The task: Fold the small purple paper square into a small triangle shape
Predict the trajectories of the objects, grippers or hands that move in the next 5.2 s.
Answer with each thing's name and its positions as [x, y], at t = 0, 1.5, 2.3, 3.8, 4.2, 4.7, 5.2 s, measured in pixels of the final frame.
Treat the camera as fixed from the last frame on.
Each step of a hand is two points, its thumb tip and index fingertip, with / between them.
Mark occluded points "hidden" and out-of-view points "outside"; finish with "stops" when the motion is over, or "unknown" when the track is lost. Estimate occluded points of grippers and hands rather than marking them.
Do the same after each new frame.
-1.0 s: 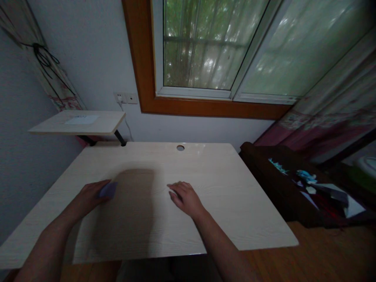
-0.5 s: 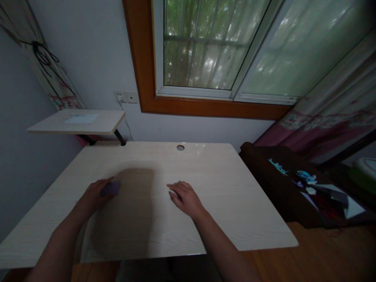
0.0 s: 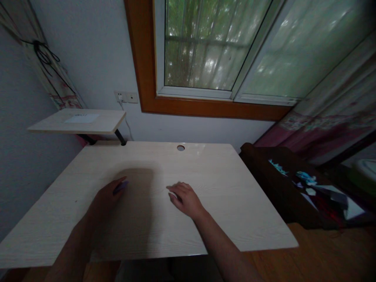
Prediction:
small purple paper: [120, 187] [164, 172] [166, 164] [168, 162] [169, 163] [169, 167] [167, 164]
left hand: [123, 188]/[125, 177] [167, 168]/[166, 161] [161, 163]/[161, 160] [163, 168]/[163, 165] [165, 170]/[163, 169] [163, 168]/[160, 169] [161, 163]/[159, 158]
right hand: [172, 196]/[167, 189] [169, 172]/[167, 166] [174, 165]/[174, 163] [172, 168]/[171, 165] [171, 167]/[171, 168] [171, 168]/[173, 167] [170, 172]/[175, 157]

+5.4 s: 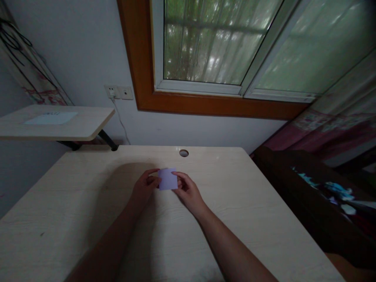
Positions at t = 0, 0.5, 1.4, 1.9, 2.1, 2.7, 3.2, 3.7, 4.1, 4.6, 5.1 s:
small purple paper: [168, 179] [169, 180] [169, 178] [169, 180] [169, 182] [166, 172] [167, 174] [169, 176] [172, 175] [169, 182] [170, 187]
left hand: [161, 178]/[159, 171] [164, 183]/[162, 178] [163, 179]/[159, 176] [162, 187]/[163, 171] [162, 187]/[166, 181] [160, 179]/[161, 179] [160, 180]/[160, 176] [162, 183]/[164, 177] [165, 184]/[168, 180] [163, 182]/[163, 174] [167, 188]/[167, 183]
right hand: [173, 188]/[173, 174] [174, 186]/[173, 183] [179, 179]/[175, 175] [180, 178]/[178, 177] [178, 179]/[175, 179] [183, 175]/[181, 172] [179, 178]/[181, 171] [174, 183]/[172, 176] [172, 186]/[171, 182] [172, 187]/[173, 189] [171, 187]/[175, 188]

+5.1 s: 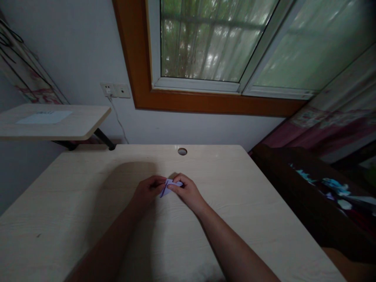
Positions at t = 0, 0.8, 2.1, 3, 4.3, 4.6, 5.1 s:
left hand: [165, 186]/[166, 182] [166, 187]/[164, 190] stops

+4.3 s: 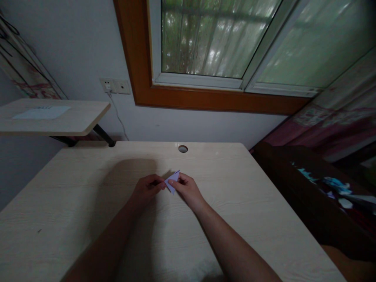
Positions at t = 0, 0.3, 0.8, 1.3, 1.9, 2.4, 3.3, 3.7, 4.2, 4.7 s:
right hand: [169, 182]/[170, 182] [169, 182]/[169, 182] [169, 182]/[169, 182] [169, 182]/[170, 183] [170, 181]/[171, 183] [177, 174]/[177, 175] [178, 174]/[178, 175] [178, 172]/[175, 175] [177, 174]/[176, 175] [170, 180]/[168, 181]

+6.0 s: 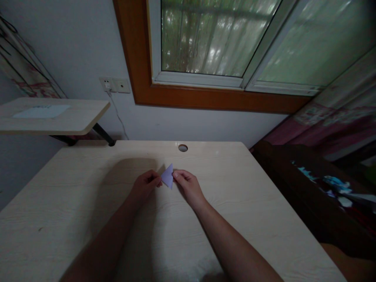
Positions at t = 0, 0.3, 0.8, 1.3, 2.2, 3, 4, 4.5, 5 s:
small purple paper: [168, 176] [168, 175] [167, 175] [165, 172] [163, 170] [158, 166] [166, 172] [172, 176] [172, 178]
left hand: [161, 178]/[159, 182] [160, 178]/[159, 182] [160, 177]/[159, 181] [158, 175]/[157, 179] [157, 174]/[156, 178] [151, 170]/[150, 173] [158, 176]/[157, 179] [164, 181]/[164, 174] [164, 181]/[167, 178]
right hand: [174, 175]/[172, 175] [172, 177]/[171, 179] [169, 180]/[168, 183] [172, 176]/[170, 178] [169, 179]/[169, 179] [170, 180]/[169, 183] [172, 176]/[172, 176] [174, 176]/[173, 180] [172, 178]/[171, 181]

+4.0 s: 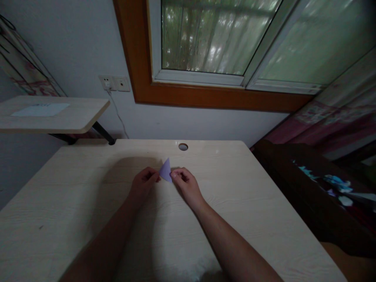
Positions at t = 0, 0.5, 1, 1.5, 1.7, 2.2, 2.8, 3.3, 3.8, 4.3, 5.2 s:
small purple paper: [166, 171] [172, 175] [172, 177] [170, 175] [170, 176] [172, 175] [171, 176] [164, 182] [166, 182] [168, 179] [171, 178]
left hand: [158, 174]/[157, 178] [164, 179]/[164, 173] [164, 179]/[167, 176] [163, 178]/[163, 179] [164, 179]/[163, 177] [165, 180]/[167, 174] [164, 180]/[167, 174] [163, 177]/[163, 169] [165, 180]/[163, 181] stops
right hand: [172, 175]/[171, 175] [174, 175]/[173, 179] [172, 177]/[171, 180] [179, 170]/[176, 177] [173, 176]/[172, 178] [174, 175]/[175, 180] [173, 175]/[174, 180] [167, 181]/[169, 185] [169, 181]/[169, 183] [175, 178]/[173, 178] [176, 174]/[176, 181]

